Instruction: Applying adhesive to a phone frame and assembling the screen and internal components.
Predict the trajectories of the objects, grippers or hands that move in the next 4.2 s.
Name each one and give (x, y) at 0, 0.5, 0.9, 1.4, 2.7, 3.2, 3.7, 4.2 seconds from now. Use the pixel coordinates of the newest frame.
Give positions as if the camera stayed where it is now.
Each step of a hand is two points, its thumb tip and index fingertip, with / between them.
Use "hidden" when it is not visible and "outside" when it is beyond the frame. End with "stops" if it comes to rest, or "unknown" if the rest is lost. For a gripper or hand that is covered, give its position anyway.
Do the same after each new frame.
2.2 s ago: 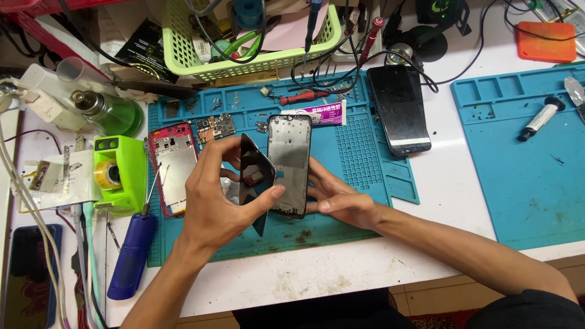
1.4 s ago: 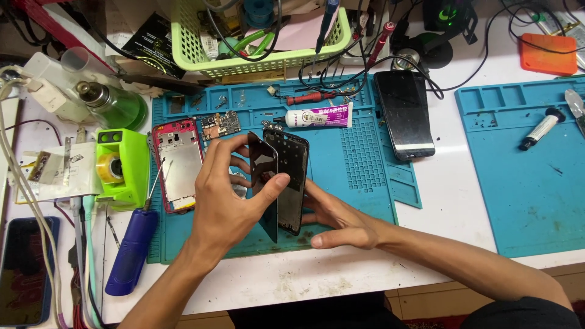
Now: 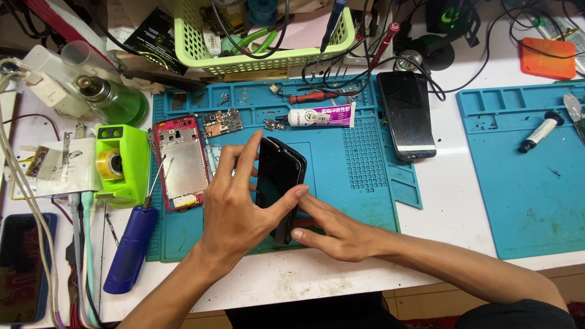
black phone screen panel: (276, 185) (278, 186) (278, 185) (279, 186) (288, 184) (304, 155) stops
left hand: (302, 186)/(259, 131) (303, 188)/(259, 131) (304, 188)/(260, 132) (305, 189)/(261, 133) (271, 159)/(264, 129) (277, 164)/(283, 151) (283, 176)/(281, 155) (289, 180)/(285, 159)
right hand: (295, 232)/(285, 185) (293, 234)/(281, 190) (292, 233)/(277, 200) (291, 232)/(278, 211) (294, 221)/(286, 168) (314, 184)/(308, 139) (316, 180)/(307, 139) (315, 187)/(309, 141)

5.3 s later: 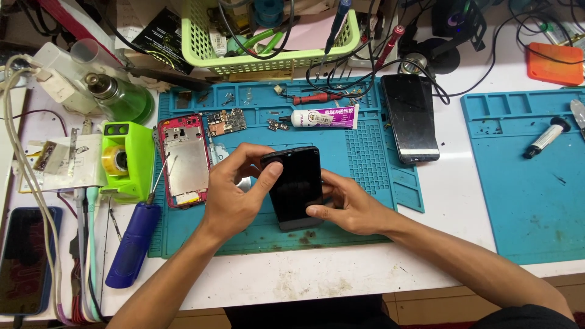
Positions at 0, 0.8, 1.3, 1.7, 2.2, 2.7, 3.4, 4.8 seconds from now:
left hand: (276, 164)/(276, 159) (274, 164)/(278, 168) (273, 160)/(277, 167) (274, 159)/(280, 166) (276, 168)/(281, 172) stops
right hand: (307, 208)/(291, 171) (307, 209)/(292, 180) (308, 207)/(292, 181) (314, 208)/(293, 178) (316, 208)/(300, 192) stops

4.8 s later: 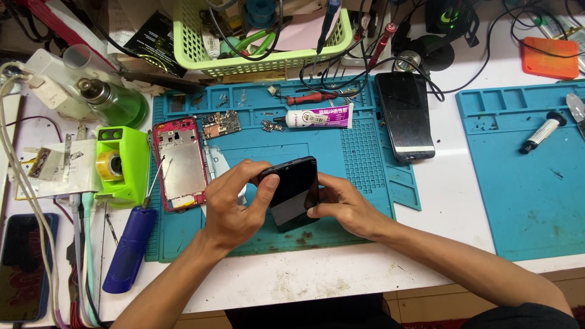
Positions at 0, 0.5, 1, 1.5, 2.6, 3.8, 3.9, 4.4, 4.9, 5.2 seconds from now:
black phone screen panel: (292, 194) (292, 194) (292, 193) (293, 194) (291, 194) (294, 180) (306, 180) hidden hidden hidden
black phone frame with orange ribbon cable: hidden hidden hidden hidden hidden hidden (303, 180) (301, 178) (292, 191) (300, 184)
left hand: (272, 175)/(274, 174) (271, 175)/(275, 174) (270, 173)/(274, 171) (270, 173)/(272, 171) (267, 174)/(270, 174) (259, 168)/(271, 154) (254, 166)/(279, 146) (276, 157)/(278, 165) (276, 162)/(270, 175) (281, 179)/(272, 146)
right hand: (309, 209)/(295, 194) (306, 208)/(297, 199) (304, 215)/(294, 200) (320, 178)/(286, 197) (316, 186)/(305, 204) (298, 218)/(301, 157) (315, 208)/(296, 156) (332, 179)/(286, 167) (303, 188)/(304, 187) (312, 180)/(311, 172)

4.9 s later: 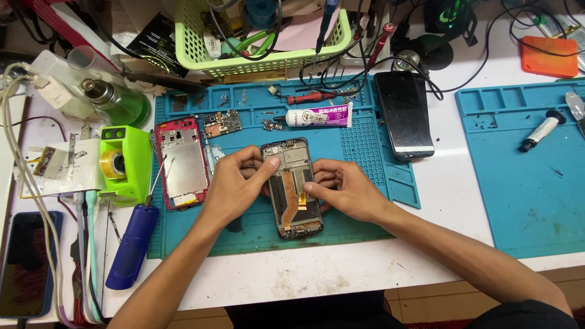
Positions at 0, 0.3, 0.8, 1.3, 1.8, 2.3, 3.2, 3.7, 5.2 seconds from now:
small phone motherboard: (221, 123) (221, 123) (221, 123) (221, 123) (221, 123) (221, 123) (223, 125) (289, 164) (279, 145)
left hand: (277, 160)/(270, 173) (282, 177)/(273, 145) (284, 184)/(272, 141) (284, 183)/(276, 148) (285, 184)/(279, 153) (285, 185)/(277, 164) (221, 141)/(211, 113) (276, 165)/(282, 161) (263, 149)/(263, 141)
right hand: (303, 186)/(305, 184) (312, 178)/(312, 170) (319, 183)/(318, 178) (318, 180)/(312, 163) (317, 181)/(312, 165) (314, 183)/(311, 167) (309, 189)/(305, 176) (312, 176)/(309, 147) (326, 180)/(298, 162)

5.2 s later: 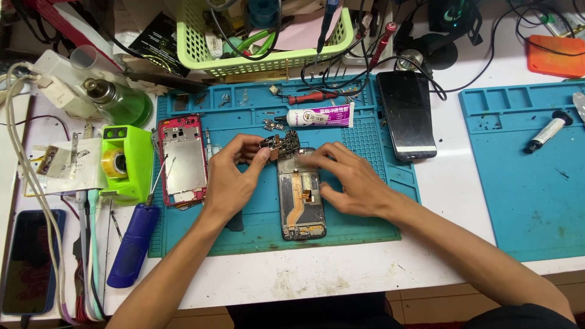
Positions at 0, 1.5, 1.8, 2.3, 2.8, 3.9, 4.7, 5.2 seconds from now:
small phone motherboard: (280, 145) (271, 139) (271, 139) (289, 152) (296, 154) (298, 159) stops
left hand: (264, 150)/(264, 142) (257, 145)/(258, 137) (260, 145)/(258, 139) (273, 155)/(273, 142) (275, 160)/(277, 138) (270, 157)/(281, 149) stops
right hand: (327, 181)/(299, 162) (308, 175)/(300, 170) (379, 97)/(335, 60) (311, 159)/(299, 131) (312, 167)/(306, 135) (316, 172)/(310, 143) stops

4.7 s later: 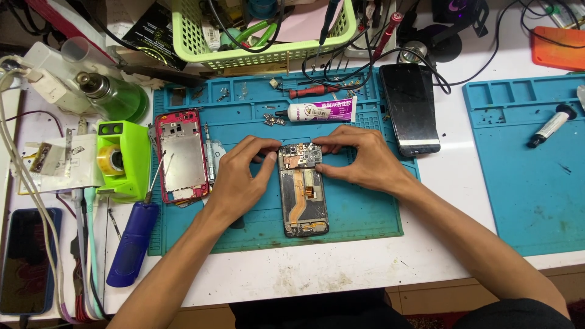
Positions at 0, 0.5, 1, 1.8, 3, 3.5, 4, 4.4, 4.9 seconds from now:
right hand: (320, 168)/(313, 139) (318, 166)/(312, 139) (319, 165)/(313, 138) (318, 166)/(312, 141) (320, 162)/(311, 144) (319, 162)/(315, 147) (319, 163)/(314, 152) (317, 167)/(312, 142) (316, 166)/(311, 142)

